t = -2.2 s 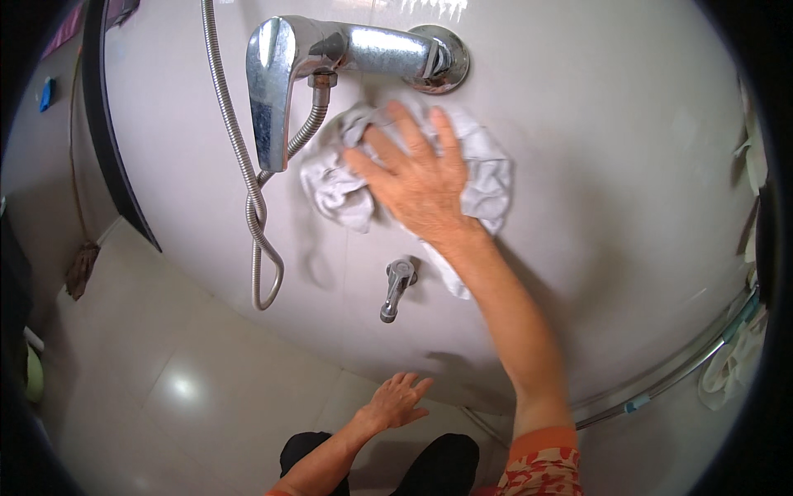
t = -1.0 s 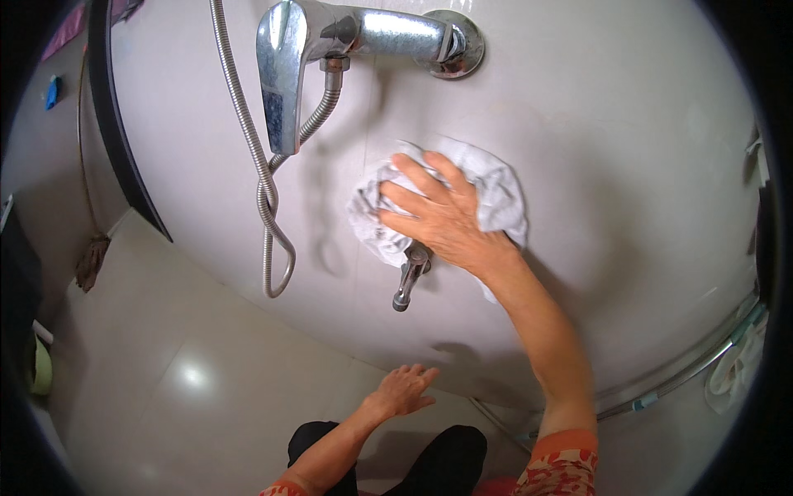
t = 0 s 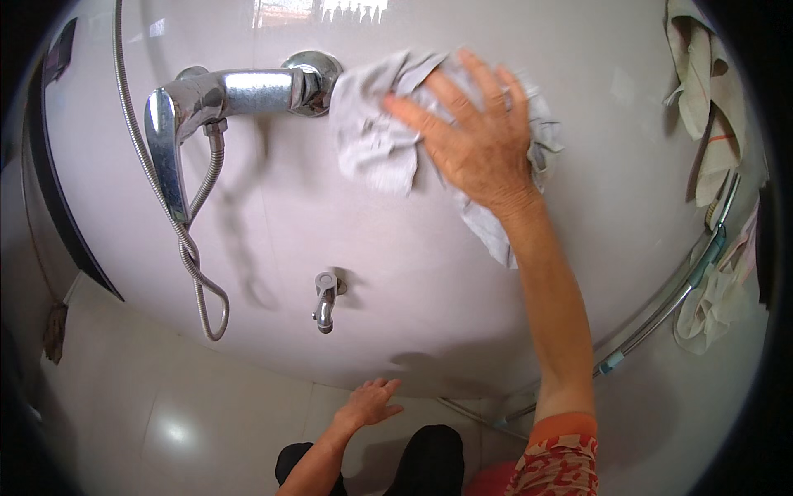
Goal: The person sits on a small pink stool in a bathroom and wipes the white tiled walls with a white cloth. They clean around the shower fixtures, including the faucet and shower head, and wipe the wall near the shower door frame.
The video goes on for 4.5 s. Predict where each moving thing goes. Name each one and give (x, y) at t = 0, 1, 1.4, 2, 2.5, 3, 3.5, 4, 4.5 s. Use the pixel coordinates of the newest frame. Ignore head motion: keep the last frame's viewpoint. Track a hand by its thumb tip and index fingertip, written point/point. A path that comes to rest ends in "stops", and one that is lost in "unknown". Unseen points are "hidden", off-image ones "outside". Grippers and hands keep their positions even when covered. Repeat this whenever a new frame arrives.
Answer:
white cloth: (440, 130) (451, 236) (391, 323) (375, 343) (351, 332) (286, 288) (328, 341) (402, 341) (350, 346)
left hand: (400, 409)/(397, 381) (381, 388)/(369, 363) (339, 379)/(328, 366) (344, 402)/(328, 388) (346, 409)/(332, 397) (326, 412)/(311, 399) (317, 407)/(303, 394) (325, 397)/(312, 385) (341, 384)/(332, 370)
right hand: (431, 122)/(399, 107) (436, 235)/(426, 216) (365, 321)/(359, 315) (372, 348)/(351, 343) (346, 335)/(328, 330) (272, 286)/(260, 275) (324, 351)/(306, 344) (397, 342)/(384, 339) (350, 339)/(327, 322)

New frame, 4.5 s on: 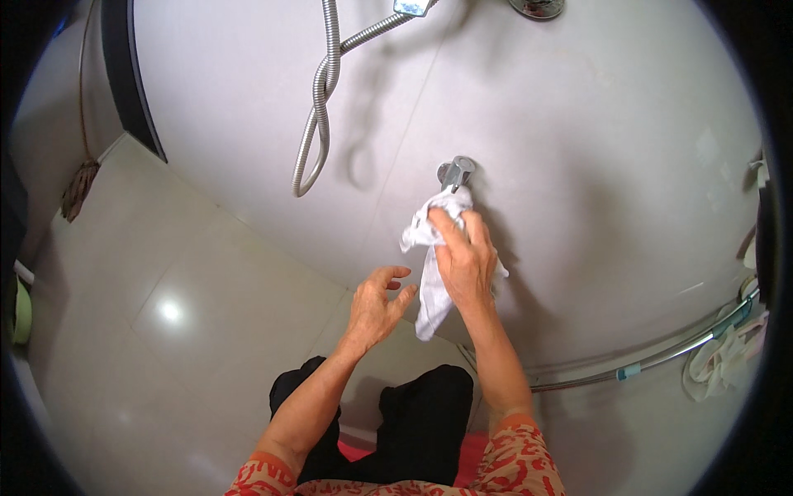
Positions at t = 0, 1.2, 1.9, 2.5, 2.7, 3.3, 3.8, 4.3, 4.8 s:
white cloth: (446, 248) (473, 221) (488, 205) (465, 246) (458, 259) (389, 237) (418, 204) (377, 230) (392, 176)
left hand: (413, 289)/(404, 272) (447, 250)/(434, 196) (442, 256)/(437, 198) (439, 260)/(434, 205) (425, 243)/(420, 210) (394, 219)/(389, 202) (440, 202)/(447, 179) (381, 227)/(375, 204) (417, 178)/(396, 149)
right hand: (445, 241)/(435, 214) (464, 201)/(475, 176) (477, 192)/(464, 161) (452, 234)/(451, 197) (441, 252)/(436, 219) (400, 288)/(414, 241) (418, 282)/(420, 252) (426, 281)/(417, 268) (434, 306)/(425, 293)

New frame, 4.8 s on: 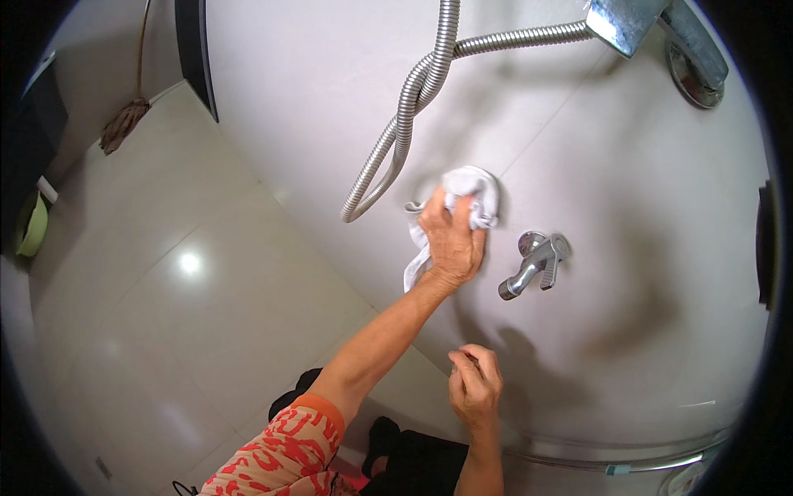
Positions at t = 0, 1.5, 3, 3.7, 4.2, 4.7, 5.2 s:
white cloth: (456, 213) (403, 195) (528, 344) (554, 335) (496, 325) (426, 264) (491, 324)
left hand: (483, 222)/(470, 184) (431, 185)/(396, 160) (379, 331)/(378, 332) (363, 340)/(360, 337) (361, 378)/(358, 373) (359, 440)/(357, 432) (363, 448)/(367, 438)
right hand: (460, 368)/(456, 355) (459, 393)/(460, 387) (522, 331)/(513, 324) (560, 333)/(566, 330) (485, 320)/(482, 311) (414, 266)/(402, 244) (480, 317)/(475, 308)

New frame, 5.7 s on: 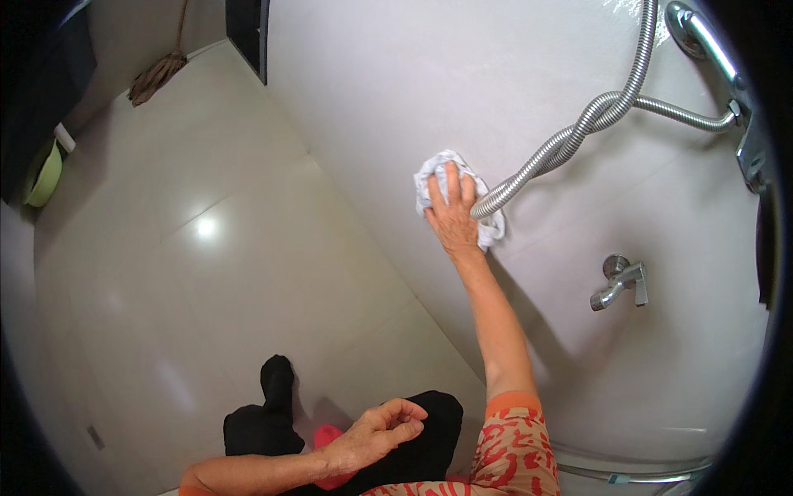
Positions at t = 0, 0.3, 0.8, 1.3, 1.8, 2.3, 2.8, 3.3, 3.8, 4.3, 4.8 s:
white cloth: (457, 196) (454, 212) (528, 269) (461, 191) (491, 253) (473, 256) (439, 199) (442, 160) (452, 208) (456, 146) (492, 120)
left hand: (421, 424)/(424, 417) (414, 410)/(416, 405) (413, 404)/(416, 400) (407, 412)/(411, 406) (398, 391)/(405, 385) (394, 403)/(398, 397) (338, 332)/(340, 328) (277, 307)/(273, 305) (278, 318)/(277, 311) (288, 364)/(297, 346) (241, 280)/(242, 269)
right hand: (430, 208)/(432, 182) (440, 217)/(438, 215) (511, 264)/(509, 263) (448, 193)/(442, 184) (478, 264)/(470, 261) (462, 262)/(455, 258) (429, 206)/(418, 198) (429, 163)/(419, 149) (441, 212)/(433, 200) (444, 138)/(437, 129) (493, 118)/(495, 98)

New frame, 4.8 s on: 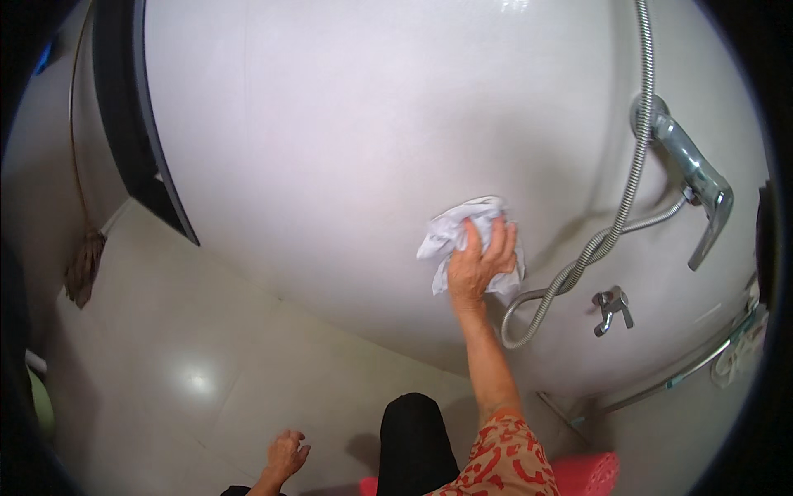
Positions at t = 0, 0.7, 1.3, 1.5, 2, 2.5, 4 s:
white cloth: (471, 241) (497, 219) (471, 209) (466, 214) (474, 214) (513, 198) (561, 110)
left hand: (309, 447)/(302, 438) (305, 441)/(300, 429) (329, 444)/(327, 426) (292, 434)/(289, 419) (237, 392)/(235, 379) (290, 397)/(294, 385) (288, 375)/(294, 368)
right hand: (467, 234)/(468, 221) (499, 206)/(517, 185) (473, 202)/(478, 177) (466, 208)/(476, 178) (469, 207)/(486, 184) (514, 180)/(546, 166) (554, 78)/(588, 66)

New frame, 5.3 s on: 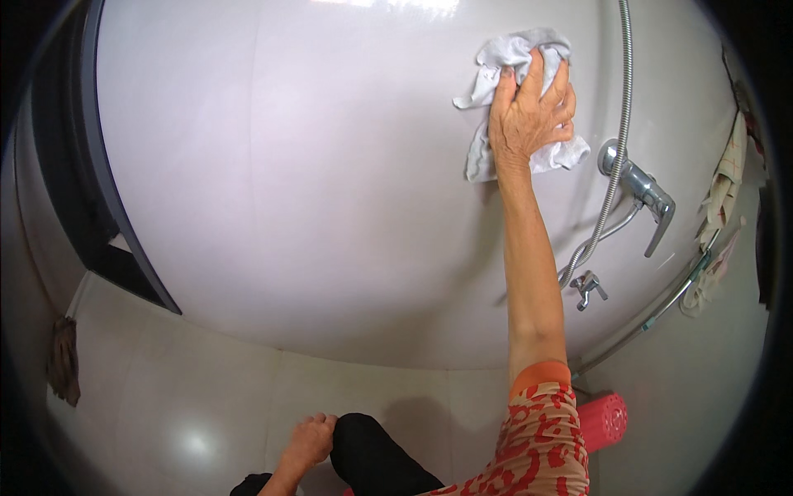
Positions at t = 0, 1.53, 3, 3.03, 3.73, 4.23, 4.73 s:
white cloth: (520, 104) (495, 109) (440, 208) (441, 198) (291, 74) (267, 165) (269, 122)
left hand: (327, 431)/(331, 423) (343, 421)/(344, 415) (345, 434)/(342, 424) (345, 435)/(342, 424) (358, 442)/(353, 428) (352, 439)/(346, 425) (346, 439)/(341, 425)
right hand: (501, 74)/(527, 53) (481, 87)/(505, 62) (426, 223)/(407, 214) (423, 214)/(405, 203) (264, 82)/(253, 56) (259, 187)/(236, 178) (260, 148)/(232, 135)

